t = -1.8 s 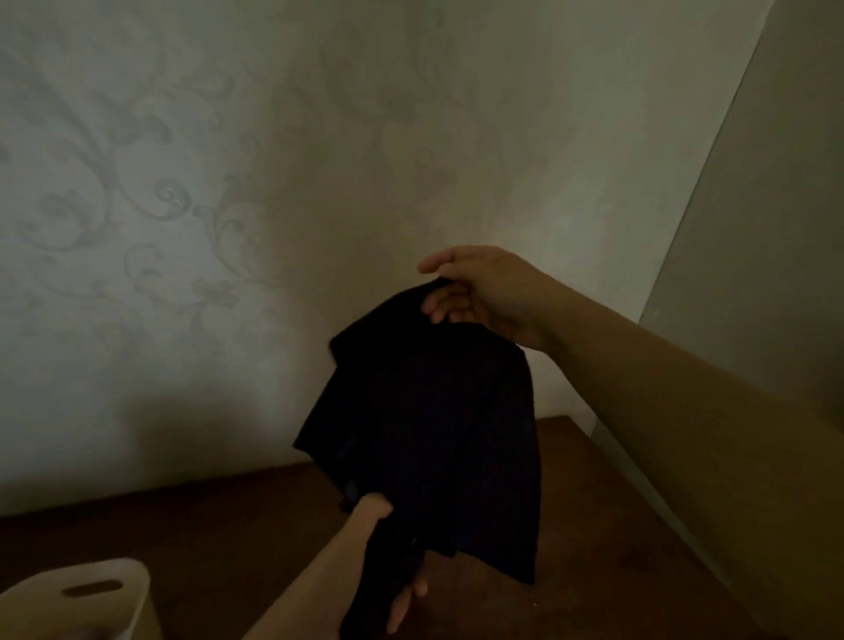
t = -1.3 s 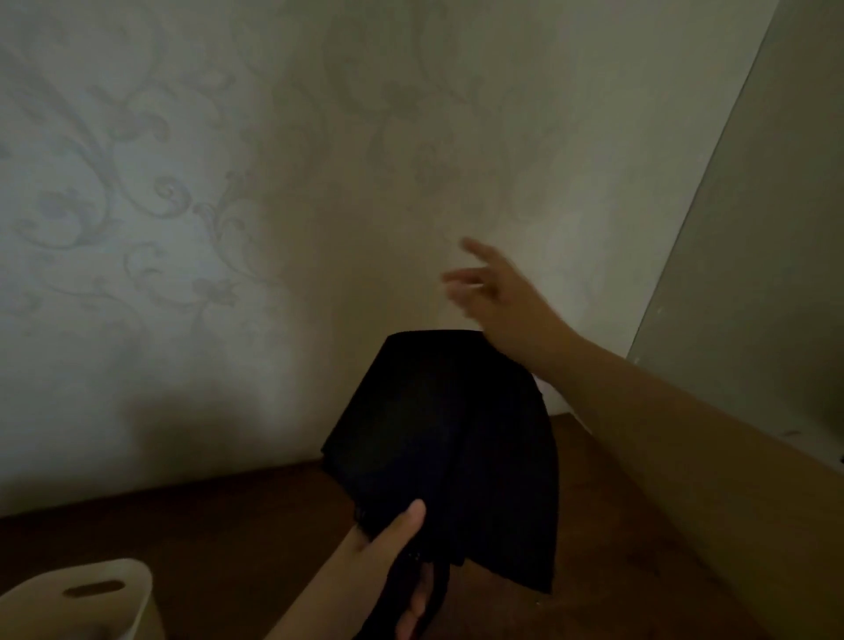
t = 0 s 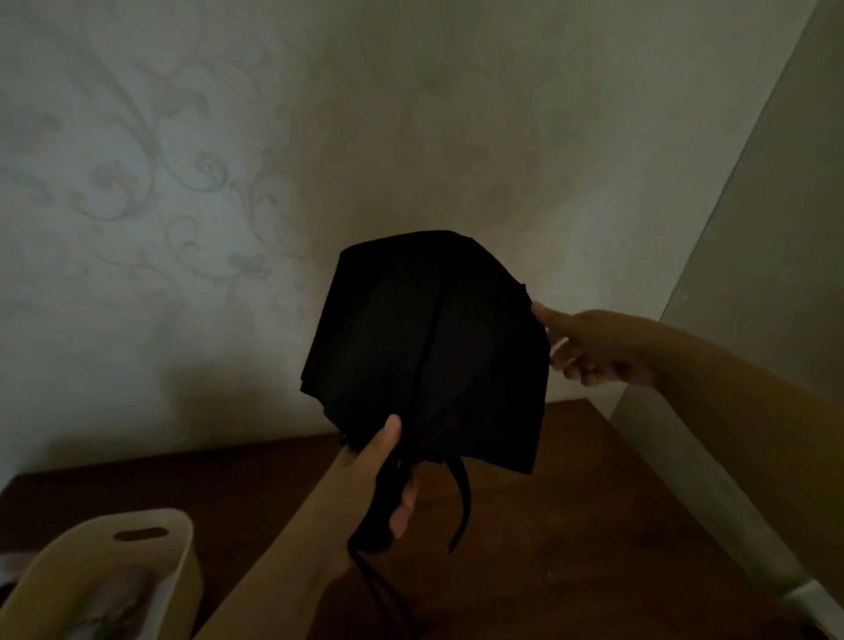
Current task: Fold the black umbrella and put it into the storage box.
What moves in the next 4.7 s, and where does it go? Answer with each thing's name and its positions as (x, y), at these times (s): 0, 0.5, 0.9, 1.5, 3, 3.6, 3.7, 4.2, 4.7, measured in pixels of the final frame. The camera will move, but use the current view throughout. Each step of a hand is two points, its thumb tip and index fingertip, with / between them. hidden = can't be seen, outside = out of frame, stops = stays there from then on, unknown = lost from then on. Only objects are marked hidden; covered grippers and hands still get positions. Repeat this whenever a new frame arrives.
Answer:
black folding umbrella: (422, 369) (390, 329) (356, 337) (405, 338) (429, 309) (393, 310) stops
left hand: (409, 414)/(419, 492) (370, 392)/(382, 465) (352, 429)/(350, 445) (402, 422)/(378, 455) (429, 410)/(425, 406) (420, 395)/(406, 391) (414, 380)/(396, 392) (413, 391)/(397, 388) (391, 388)/(388, 387)
right hand: (529, 307)/(535, 359) (508, 261)/(488, 278) (478, 265)/(461, 262) (520, 231)/(497, 283) (476, 205)/(445, 197) (526, 248)/(514, 260) (538, 217)/(517, 232) (545, 177)/(533, 232) (539, 193)/(532, 244)

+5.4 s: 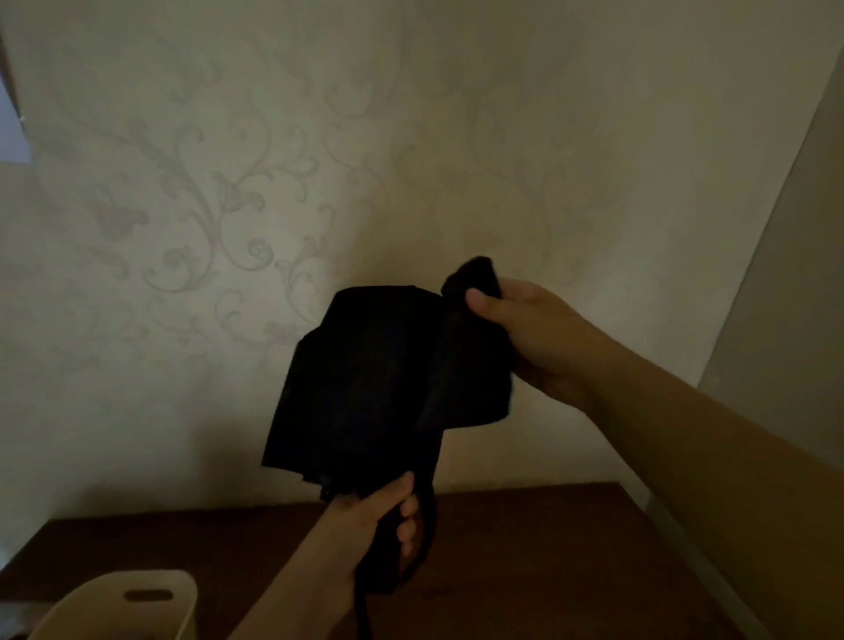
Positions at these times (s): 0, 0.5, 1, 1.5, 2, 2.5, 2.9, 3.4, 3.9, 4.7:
black folding umbrella: (390, 402) (400, 426) (414, 411) (474, 381) (446, 392) (433, 402) (419, 399) (413, 402) (439, 409) (438, 423)
right hand: (463, 294)/(441, 298) (357, 360)/(353, 354) (436, 352)/(441, 385) (463, 341)/(502, 316) (473, 352)/(496, 338) (500, 351)/(510, 318) (523, 331)/(518, 345) (530, 366)/(518, 314) (481, 329)/(480, 352) (443, 316)/(459, 317)

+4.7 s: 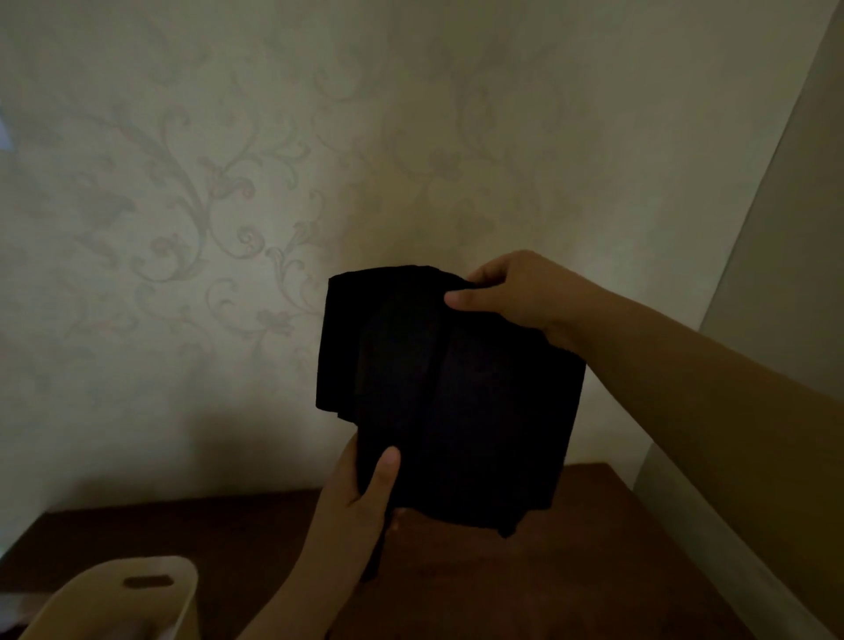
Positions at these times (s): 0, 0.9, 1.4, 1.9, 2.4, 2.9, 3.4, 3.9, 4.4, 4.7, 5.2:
black folding umbrella: (433, 402) (433, 405) (432, 419) (458, 443) (458, 436) (444, 422) (465, 441) (468, 425) (427, 376) (431, 378) (462, 406)
left hand: (397, 445)/(396, 417) (407, 451)/(397, 436) unknown
right hand: (436, 298)/(452, 299) (492, 362)/(461, 331) (473, 297)/(446, 291) (406, 305)/(405, 315) (446, 409)/(419, 382) (450, 444)/(413, 378) (479, 364)/(461, 362) (466, 349)/(458, 361) (503, 338)/(532, 320) (543, 319)/(536, 335) (453, 277)/(459, 274)

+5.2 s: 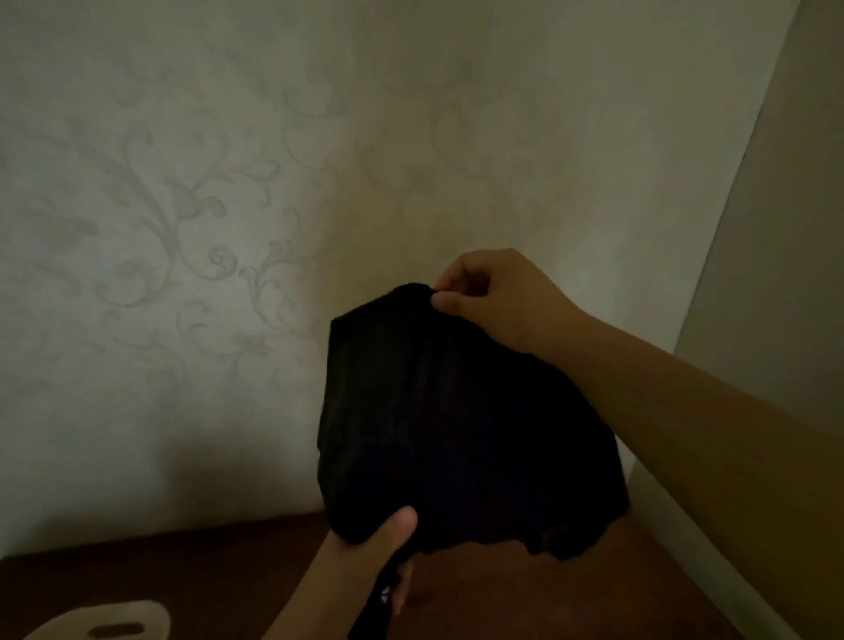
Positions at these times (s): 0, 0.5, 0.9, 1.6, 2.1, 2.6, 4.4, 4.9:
black folding umbrella: (442, 433) (392, 429) (378, 418) (385, 420) (390, 437) (373, 424) (419, 468) (417, 484)
left hand: (431, 501)/(411, 557) (379, 488)/(384, 517) (388, 473)/(396, 528) (368, 466)/(374, 522) (383, 479)/(392, 521) (372, 485)/(377, 537) unknown
right hand: (429, 297)/(435, 294) (487, 350)/(472, 320) (440, 410)/(483, 331) (495, 338)/(475, 361) (458, 341)/(446, 344) (459, 375)/(449, 343) (441, 347)/(425, 374) (384, 428)/(353, 411)

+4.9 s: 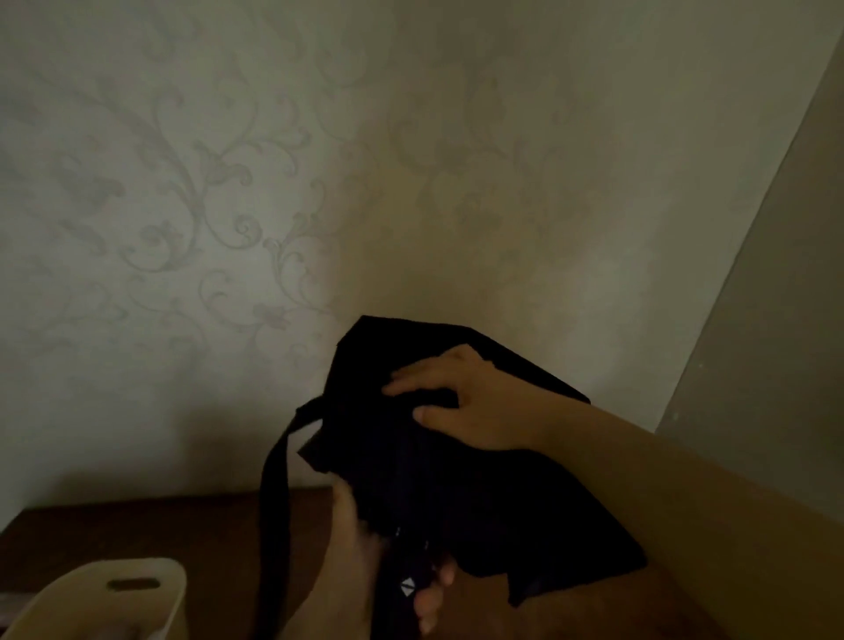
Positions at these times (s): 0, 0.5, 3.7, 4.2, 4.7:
black folding umbrella: (442, 462) (432, 450) (462, 368) (447, 371) (426, 379)
right hand: (411, 405)/(380, 386) (468, 358)/(487, 344) (441, 426)/(453, 387) (428, 425)/(453, 373) (552, 384)/(568, 383)

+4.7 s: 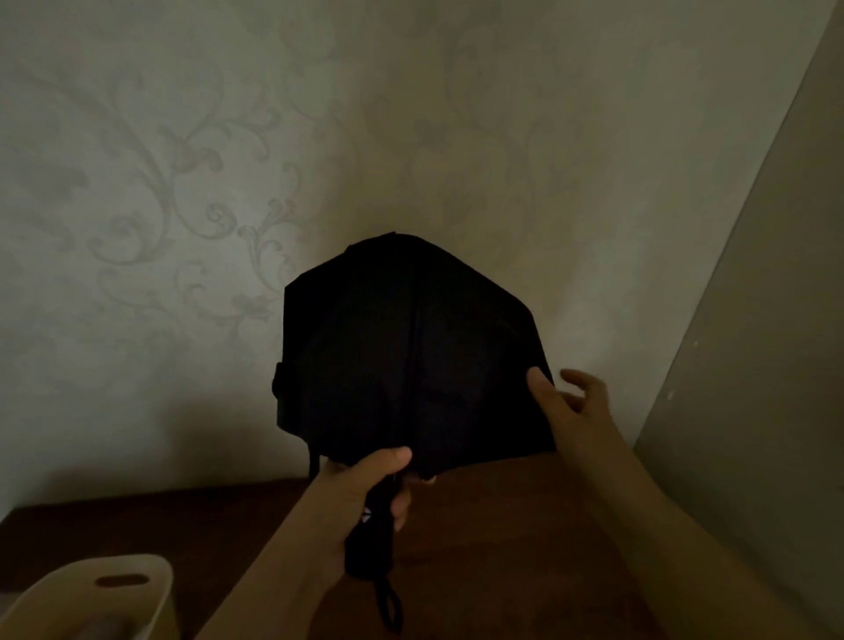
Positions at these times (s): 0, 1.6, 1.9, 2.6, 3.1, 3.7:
black folding umbrella: (402, 367) (440, 434) (460, 448) (459, 470) stops
right hand: (533, 368)/(552, 367) (419, 368)/(416, 313) (454, 306)/(449, 307) (435, 328)/(436, 322) (456, 341)/(444, 319) (466, 342)/(447, 324)

